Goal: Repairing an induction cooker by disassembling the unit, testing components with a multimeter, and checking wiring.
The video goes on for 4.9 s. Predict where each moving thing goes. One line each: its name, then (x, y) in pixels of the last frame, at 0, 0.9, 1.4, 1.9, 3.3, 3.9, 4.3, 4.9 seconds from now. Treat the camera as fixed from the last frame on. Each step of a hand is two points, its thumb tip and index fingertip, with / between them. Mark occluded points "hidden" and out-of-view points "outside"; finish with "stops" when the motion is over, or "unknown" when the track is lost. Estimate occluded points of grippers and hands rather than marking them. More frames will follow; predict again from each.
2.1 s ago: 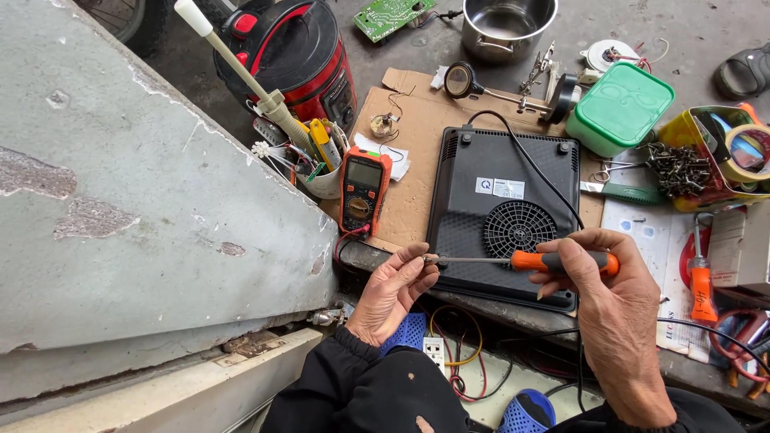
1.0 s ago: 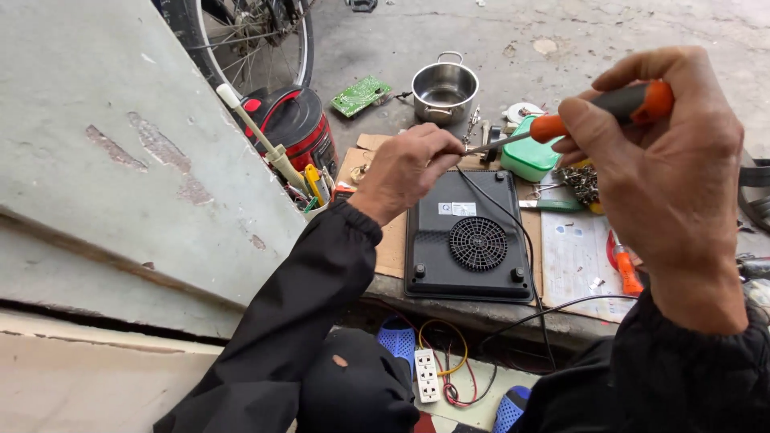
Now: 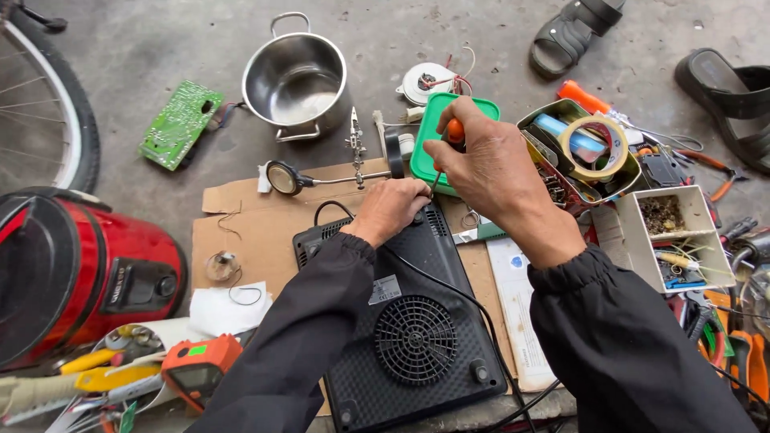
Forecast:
orange and grey handled screwdriver: (450, 142) (442, 146) (437, 173) (431, 179) (433, 170) hidden hidden (422, 175)
left hand: (425, 201)/(422, 201) (425, 198)/(425, 193) (426, 235)/(411, 199) stops
right hand: (432, 149)/(441, 134) (424, 161)/(435, 145) (424, 169)/(426, 150) (420, 181)/(431, 166) (426, 178)/(429, 159) (408, 177)/(418, 160) (421, 178)/(444, 170) (422, 180)/(429, 168)

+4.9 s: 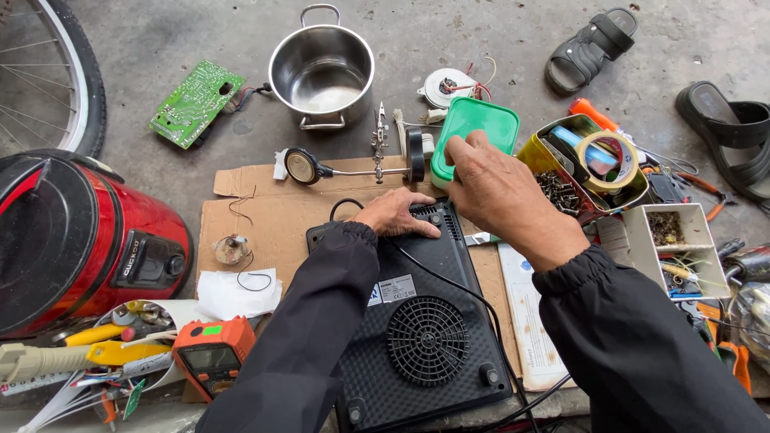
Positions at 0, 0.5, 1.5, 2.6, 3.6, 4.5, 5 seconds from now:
orange and grey handled screwdriver: (454, 176) (454, 173) (455, 169) outside outside outside outside
left hand: (440, 236)/(434, 204) (439, 236)/(433, 203) (440, 236)/(432, 203) (576, 319)/(570, 307) outside outside outside
right hand: (452, 181)/(461, 169) (449, 178)/(466, 169) (443, 173)/(465, 168) outside outside outside outside

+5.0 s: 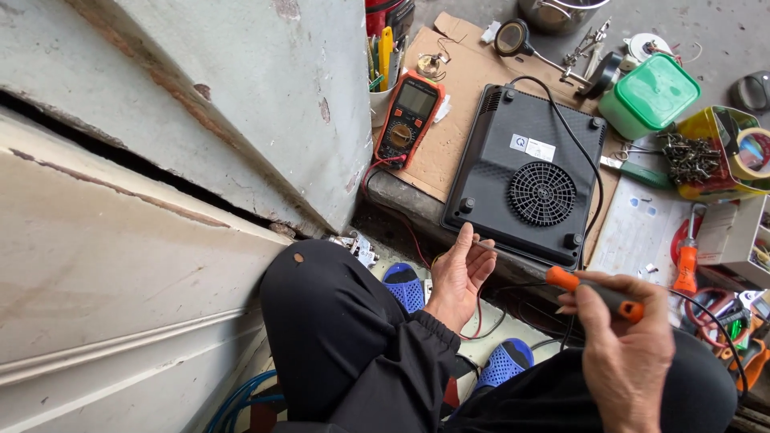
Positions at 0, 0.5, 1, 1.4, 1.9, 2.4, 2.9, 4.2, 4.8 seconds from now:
orange and grey handled screwdriver: (563, 279) (510, 254) (492, 244) (484, 231) (474, 220) (480, 217) (477, 219) (477, 216) (471, 218)
small screw: (473, 241) (464, 226) (459, 222) (457, 223) hidden hidden hidden hidden hidden
left hand: (465, 230)/(474, 239) (455, 227)/(463, 227) (453, 226)/(463, 225) (454, 226)/(461, 223) (456, 229)/(462, 226) (442, 245)/(434, 242) (446, 242)/(431, 233) stops
right hand: (582, 298)/(609, 284) (514, 276)/(531, 257) (493, 268)/(506, 244) (488, 243)/(495, 227) (477, 228)/(482, 214) (485, 221)/(489, 208) (479, 226)/(483, 211) (482, 226)/(485, 210) (473, 229)/(477, 214)

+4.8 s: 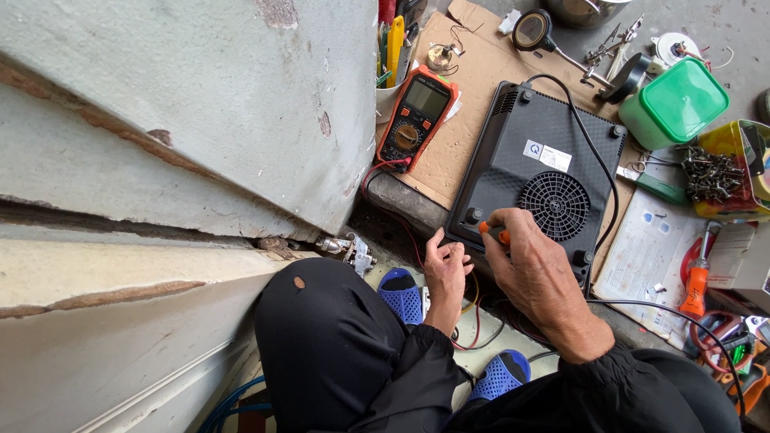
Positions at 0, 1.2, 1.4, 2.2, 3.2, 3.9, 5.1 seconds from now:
orange and grey handled screwdriver: (486, 227) (495, 224) (488, 225) (486, 226) (511, 230) (511, 232) (519, 235)
right hand: (487, 239)/(492, 223) (485, 231)/(495, 219) (487, 237)/(489, 223) (491, 237)/(491, 222) (476, 230)/(475, 223) stops

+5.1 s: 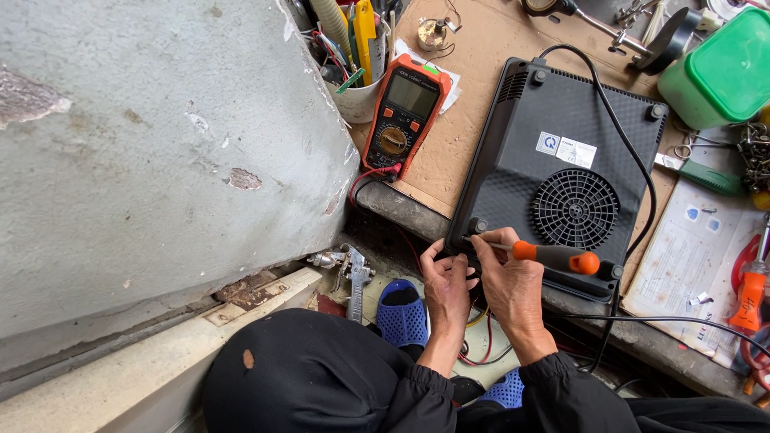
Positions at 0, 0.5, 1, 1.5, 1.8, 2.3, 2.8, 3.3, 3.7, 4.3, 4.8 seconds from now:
orange and grey handled screwdriver: (527, 251) (525, 250) (519, 251) (515, 249) (525, 246) (503, 240) (517, 228) (496, 230) (480, 250) (485, 235) (498, 230)
left hand: (461, 258)/(443, 244) (461, 258)/(443, 245) (462, 258)/(443, 244) (462, 258)/(443, 244) (460, 258)/(442, 244) (461, 256)/(444, 242) (450, 251)/(442, 242) (474, 247)/(463, 230) (469, 241)/(464, 234) (444, 243)/(439, 243) (445, 244)/(439, 244)
right hand: (475, 240)/(477, 240) (479, 240)/(480, 237) (474, 239)/(474, 237) (472, 238)/(473, 238) (480, 236)/(482, 234) (467, 234)/(474, 240) (469, 240)/(485, 227) (479, 242)/(477, 234) (490, 274)/(489, 226) (479, 239)/(488, 224) (497, 241)/(508, 229)

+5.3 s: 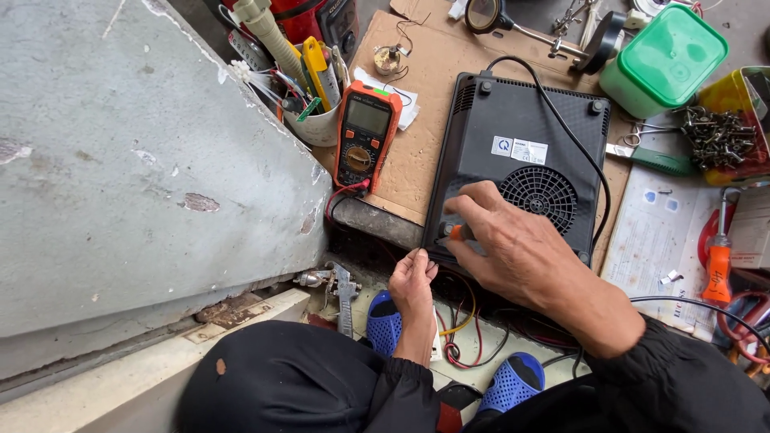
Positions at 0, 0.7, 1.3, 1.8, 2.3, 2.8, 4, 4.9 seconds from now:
orange and grey handled screwdriver: (457, 232) (455, 234) (449, 226) (458, 228) (467, 230) hidden (621, 246) (621, 246)
left hand: (425, 250)/(421, 251) (425, 250)/(421, 252) (425, 249)/(421, 251) (425, 250)/(421, 252) (425, 248)/(421, 250) (414, 240)/(408, 240) (674, 198)/(684, 193) (768, 200)/(756, 182)
right hand: (458, 244)/(462, 221) (453, 242)/(466, 228) (448, 229)/(459, 223) (451, 218)/(470, 213) (461, 219)/(487, 219) (491, 243)/(506, 245) (685, 221)/(687, 216) (687, 223)/(695, 216)

